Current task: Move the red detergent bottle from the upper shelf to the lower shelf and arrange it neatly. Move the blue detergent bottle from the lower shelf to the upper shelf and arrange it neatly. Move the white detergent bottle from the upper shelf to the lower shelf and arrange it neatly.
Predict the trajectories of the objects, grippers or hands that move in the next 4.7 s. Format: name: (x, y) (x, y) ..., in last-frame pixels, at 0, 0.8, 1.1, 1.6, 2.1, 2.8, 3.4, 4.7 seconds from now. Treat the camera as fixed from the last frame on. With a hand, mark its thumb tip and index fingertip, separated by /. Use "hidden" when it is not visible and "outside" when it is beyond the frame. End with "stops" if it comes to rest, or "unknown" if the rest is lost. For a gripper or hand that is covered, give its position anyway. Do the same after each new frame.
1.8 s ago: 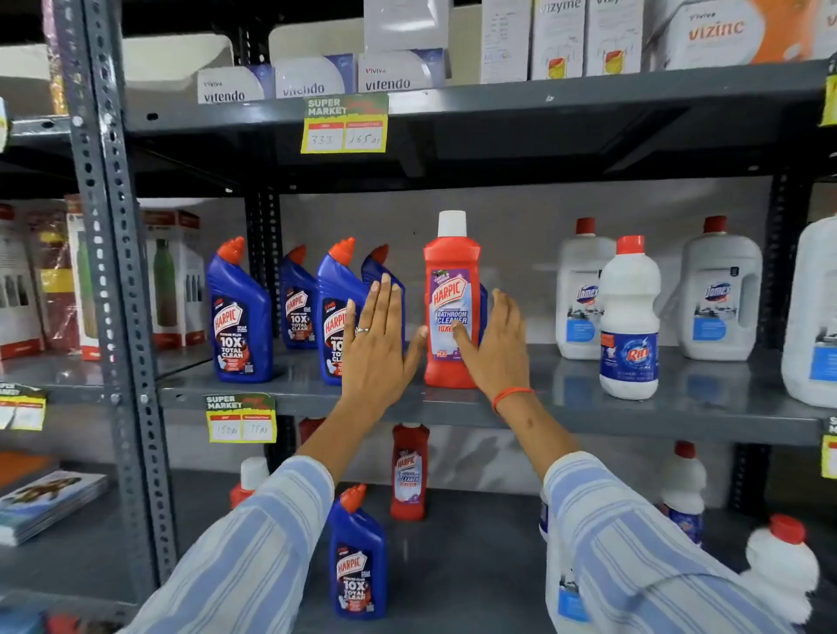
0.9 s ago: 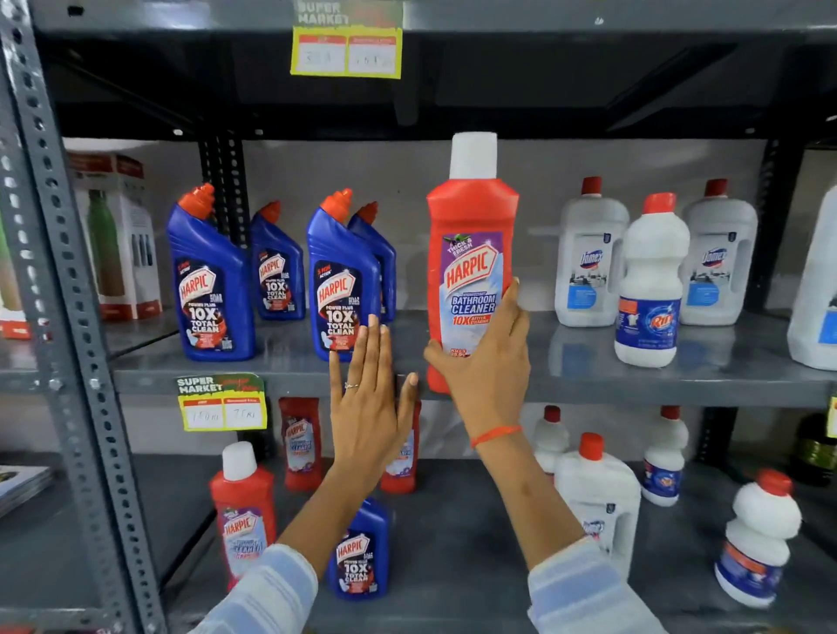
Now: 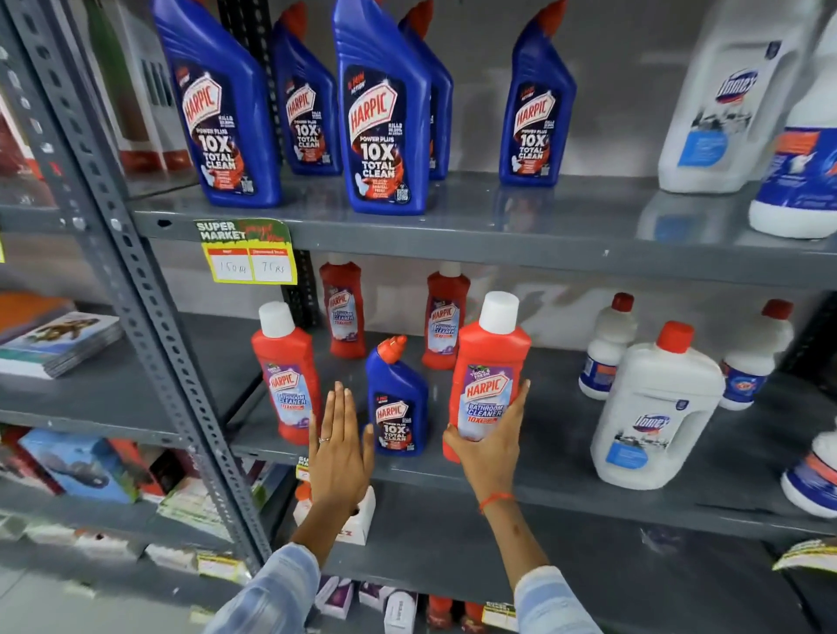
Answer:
blue Harpic toilet cleaner bottle: (396, 400) (396, 400) (396, 400) (394, 393) (426, 329) (562, 99) (547, 97) (525, 113)
small white Rin bottle with red cap: (808, 137) (808, 137) (808, 137) (808, 137) (808, 137) (808, 137) (808, 137) outside
left hand: (365, 423)/(344, 393) (371, 451)/(363, 436) (365, 449)/(357, 438) (370, 455)/(363, 420) (390, 377)/(381, 337) (464, 249)/(441, 206) (465, 242)/(440, 204) (750, 288)/(714, 228)
right hand: (445, 430)/(521, 381) (420, 419)/(470, 393) (368, 424)/(427, 401) (362, 413)/(424, 393) (381, 360)/(477, 313) (500, 129)/(620, 93) (487, 128)/(609, 96) outside

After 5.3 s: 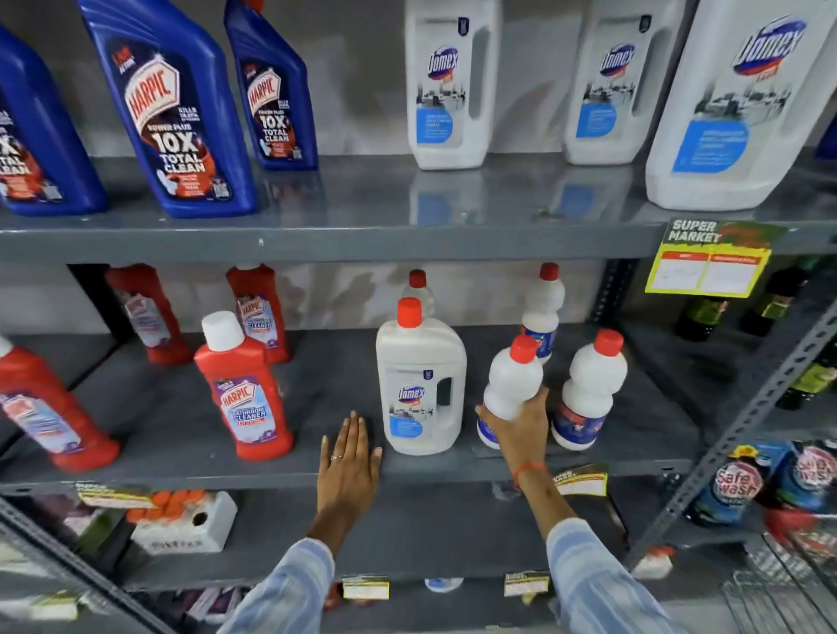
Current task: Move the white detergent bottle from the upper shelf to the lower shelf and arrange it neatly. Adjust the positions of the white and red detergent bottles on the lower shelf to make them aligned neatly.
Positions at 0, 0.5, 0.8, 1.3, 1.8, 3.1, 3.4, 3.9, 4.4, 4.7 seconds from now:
small white Rin bottle with red cap: (510, 391) (498, 391) (498, 391) (498, 391) (498, 391) (498, 391) (498, 391) (498, 383) (443, 395) (426, 397)
large white Domex bottle with handle: (420, 380) (420, 380) (420, 375) (431, 369) (518, 79) (486, 43) (487, 37) (479, 130) stops
left hand: (375, 441)/(358, 435) (377, 449)/(360, 422) (377, 448)/(362, 423) (342, 344)/(341, 353) (380, 212)/(365, 188) (385, 213)/(361, 193) (384, 216)/(354, 183) (391, 414)/(371, 381) (366, 483)/(349, 421) (364, 481)/(348, 422)
right hand: (475, 409)/(520, 385) (419, 423)/(462, 388) (374, 405)/(434, 378) (374, 406)/(440, 359) (401, 138)/(584, 39) (405, 48)/(514, 10) (403, 61)/(508, 40) (458, 394)/(531, 374) (418, 438)/(453, 402) (405, 457)/(437, 425)

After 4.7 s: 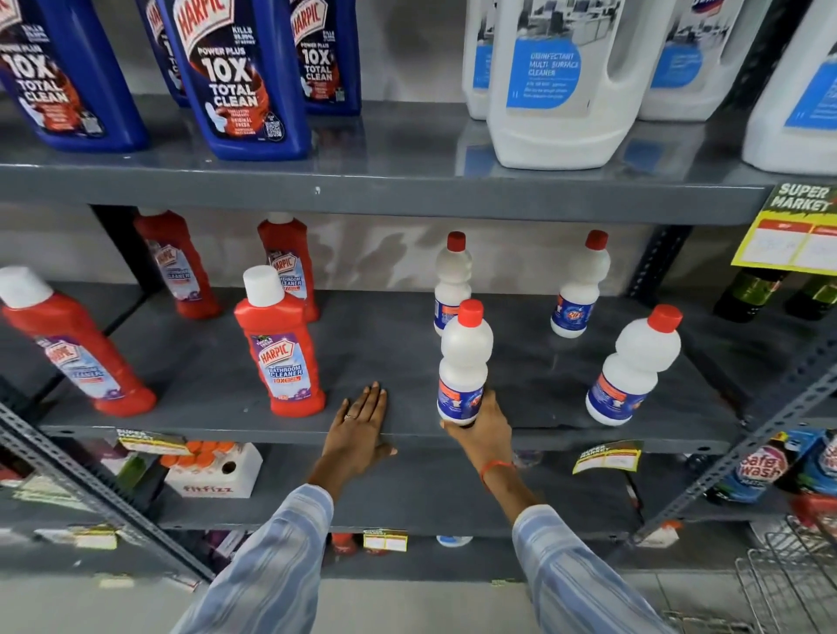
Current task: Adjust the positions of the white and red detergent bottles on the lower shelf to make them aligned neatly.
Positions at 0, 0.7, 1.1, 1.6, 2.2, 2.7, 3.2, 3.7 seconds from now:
red Harpic bathroom cleaner bottle: (281, 345) (281, 345) (281, 345) (288, 344) (232, 342) (230, 342) (238, 344) (242, 345)
left hand: (395, 442)/(380, 384) (397, 443)/(381, 385) (348, 420)/(343, 373) (245, 446)/(216, 383) (231, 434)/(208, 385) (229, 437)/(208, 386) (241, 441)/(219, 384) (241, 442)/(223, 388)
right hand: (439, 421)/(472, 392) (435, 420)/(471, 393) (391, 405)/(421, 409) (272, 409)/(307, 372) (217, 400)/(256, 371) (214, 402)/(254, 369) (222, 404)/(261, 370) (226, 406)/(267, 372)

